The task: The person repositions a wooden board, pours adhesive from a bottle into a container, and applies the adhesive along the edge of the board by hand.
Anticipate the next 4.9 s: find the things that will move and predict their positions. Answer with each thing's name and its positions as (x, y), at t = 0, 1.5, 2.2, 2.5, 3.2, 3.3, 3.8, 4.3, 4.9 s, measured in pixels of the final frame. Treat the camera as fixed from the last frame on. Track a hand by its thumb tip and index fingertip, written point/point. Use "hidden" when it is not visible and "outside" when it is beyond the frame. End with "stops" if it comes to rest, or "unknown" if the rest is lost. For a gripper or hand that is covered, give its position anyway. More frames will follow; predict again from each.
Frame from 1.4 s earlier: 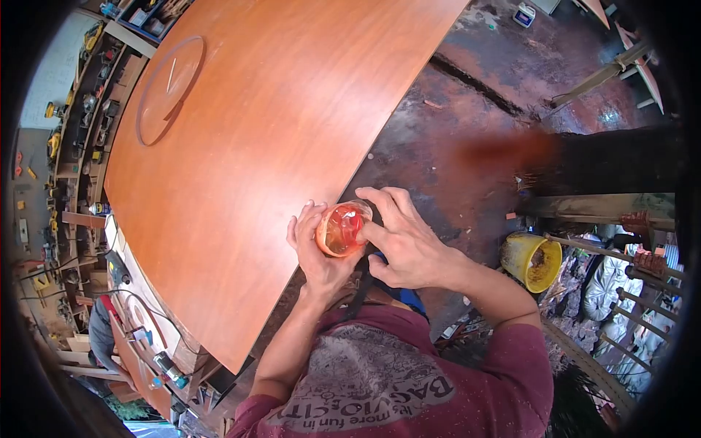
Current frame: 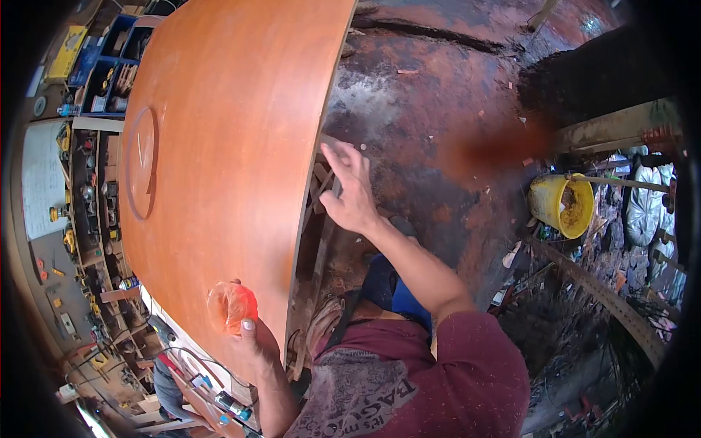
small clear plastic cup of orange adhesive: (232, 308) (244, 321) (281, 293) (276, 312) (232, 326) (227, 334) (234, 350) (241, 345) (245, 342)
left hand: (245, 324)/(217, 286) (264, 333)/(226, 298) (310, 296)/(252, 280) (300, 307)/(244, 308) (252, 334)/(222, 310) (247, 340)/(217, 314) (258, 355)/(220, 333) (266, 349)/(223, 330) (270, 347)/(226, 327)
right hand: (331, 192)/(326, 148) (325, 234)/(308, 202) (331, 287)/(285, 283) (312, 312)/(277, 303) (306, 323)/(284, 289) (315, 276)/(310, 221) (321, 221)/(309, 178) (332, 236)/(324, 200) (326, 219)/(315, 182)

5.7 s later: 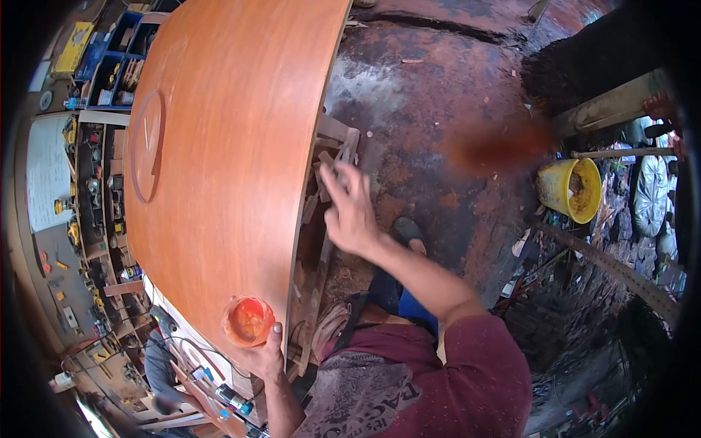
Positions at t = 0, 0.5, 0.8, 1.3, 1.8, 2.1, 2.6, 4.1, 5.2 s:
small clear plastic cup of orange adhesive: (249, 322) (250, 328) (250, 326) (279, 313) (253, 334) (214, 349) (222, 364) (243, 370) (243, 369)
left hand: (276, 324)/(226, 309) (277, 329)/(226, 316) (280, 328)/(228, 311) (305, 310)/(250, 306) (271, 332)/(228, 326) (228, 357)/(205, 331) (239, 374)/(208, 347) (265, 375)/(228, 353) (263, 372)/(228, 354)
right hand: (335, 208)/(326, 166) (332, 244)/(310, 212) (323, 249)/(303, 214) (313, 307)/(276, 303) (282, 358)/(263, 348) (312, 309)/(299, 267) (317, 250)/(301, 207) (313, 244)/(302, 207) (313, 256)/(305, 217)

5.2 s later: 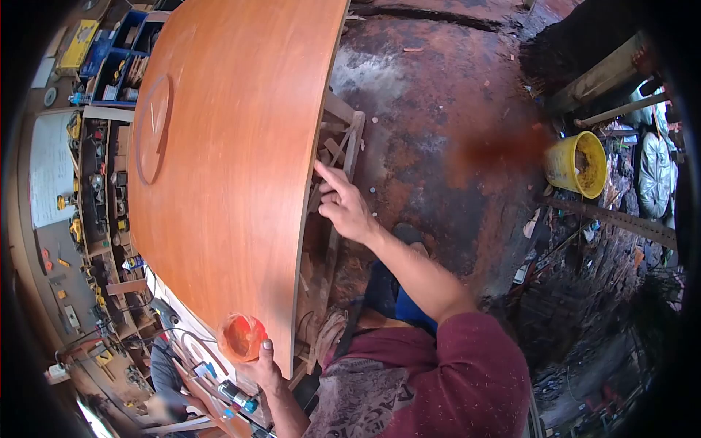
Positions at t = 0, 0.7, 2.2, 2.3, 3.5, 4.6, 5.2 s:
small clear plastic cup of orange adhesive: (242, 338) (245, 324) (281, 323) (276, 334) (235, 363) (246, 363) (251, 369)
left hand: (266, 341)/(226, 323) (271, 329)/(228, 310) (308, 324)/(257, 310) (300, 333)/(251, 324) (254, 377)/(217, 340) (267, 373)/(225, 345) (271, 378)/(228, 352)
right hand: (326, 207)/(317, 164) (334, 197)/(317, 164) (306, 339)/(286, 324) (302, 348)/(285, 332) (328, 265)/(315, 218) (328, 256)/(305, 228) (336, 237)/(325, 201)

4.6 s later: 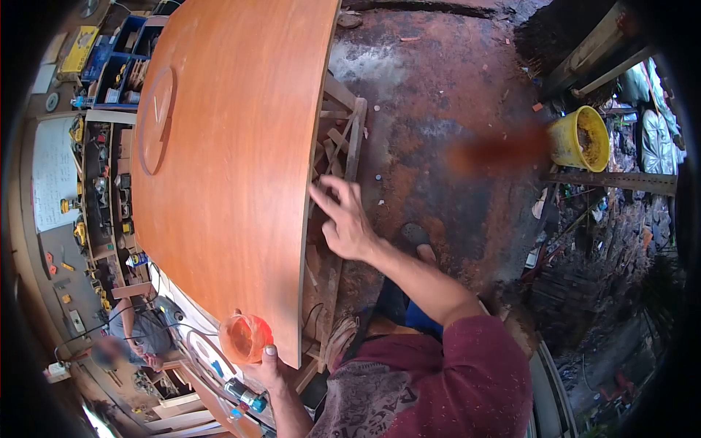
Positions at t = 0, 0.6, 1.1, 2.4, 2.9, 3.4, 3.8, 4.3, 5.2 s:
small clear plastic cup of orange adhesive: (246, 338) (252, 346) (263, 333) (259, 298) (210, 343) (213, 334) (216, 339) (218, 339) (226, 348)
left hand: (269, 347)/(223, 320) (274, 354)/(228, 329) (292, 336)/(239, 320) (277, 299)/(244, 284) (224, 352)/(196, 326) (228, 345)/(200, 320) (234, 350)/(202, 324) (235, 350)/(202, 324) (243, 358)/(209, 335)
right hand: (336, 220)/(312, 186) (344, 196)/(331, 155) (329, 247)/(306, 217) (333, 314)/(300, 279) (321, 227)/(309, 179) (325, 223)/(314, 180) (329, 204)/(319, 159) (334, 233)/(322, 194) (331, 256)/(318, 220)

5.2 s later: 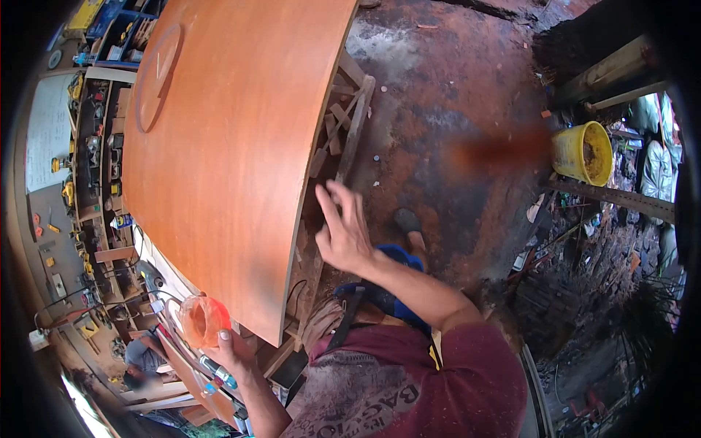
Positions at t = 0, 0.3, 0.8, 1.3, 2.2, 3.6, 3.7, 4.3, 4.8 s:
small clear plastic cup of orange adhesive: (205, 321) (204, 323) (204, 326) (202, 327) (207, 327) (223, 321) (241, 316) (259, 342) (250, 359)
left hand: (223, 333)/(188, 305) (224, 336)/(187, 305) (221, 338)/(185, 305) (218, 337)/(182, 306) (225, 339)/(187, 309) (248, 332)/(204, 301) (269, 323)/(221, 295) (282, 339)/(231, 338) (270, 355)/(224, 357)
right hand: (328, 228)/(320, 188) (326, 245)/(310, 213) (334, 221)/(305, 215) (320, 258)/(295, 232) (328, 234)/(311, 197) (339, 269)/(307, 247) (337, 272)/(298, 257) (288, 348)/(260, 337) (273, 385)/(258, 376)

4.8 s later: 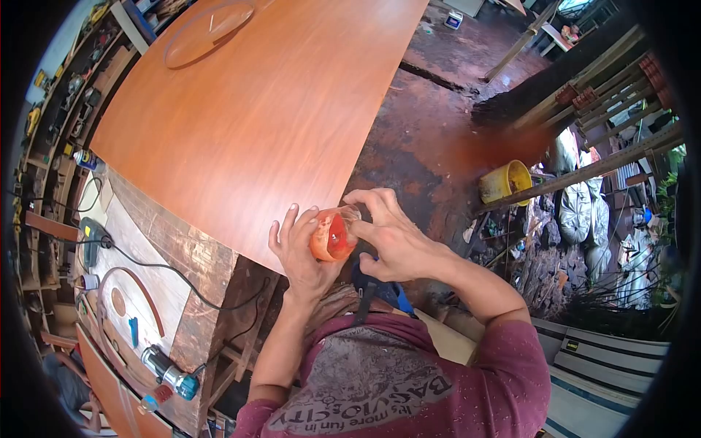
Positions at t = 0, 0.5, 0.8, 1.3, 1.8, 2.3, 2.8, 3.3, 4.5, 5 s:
small clear plastic cup of orange adhesive: (333, 234) (290, 221) (295, 224) (288, 232) (289, 241) (289, 250) (294, 246) (290, 253) (320, 232) (355, 220)
left hand: (346, 240)/(315, 217) (319, 227)/(264, 201) (328, 232)/(263, 206) (322, 239)/(256, 217) (323, 248)/(257, 224) (322, 256)/(257, 234) (329, 253)/(262, 231) (323, 260)/(258, 238) (349, 240)/(294, 214) (363, 229)/(342, 199)
right hand: (370, 255)/(356, 240) (378, 194)/(369, 161) (368, 174)/(361, 144) (365, 195)/(365, 164) (379, 176)/(387, 144) (375, 172)/(383, 141) (380, 160)/(388, 131) (378, 162)/(385, 132) (377, 228)/(368, 198) (395, 218)/(373, 202)

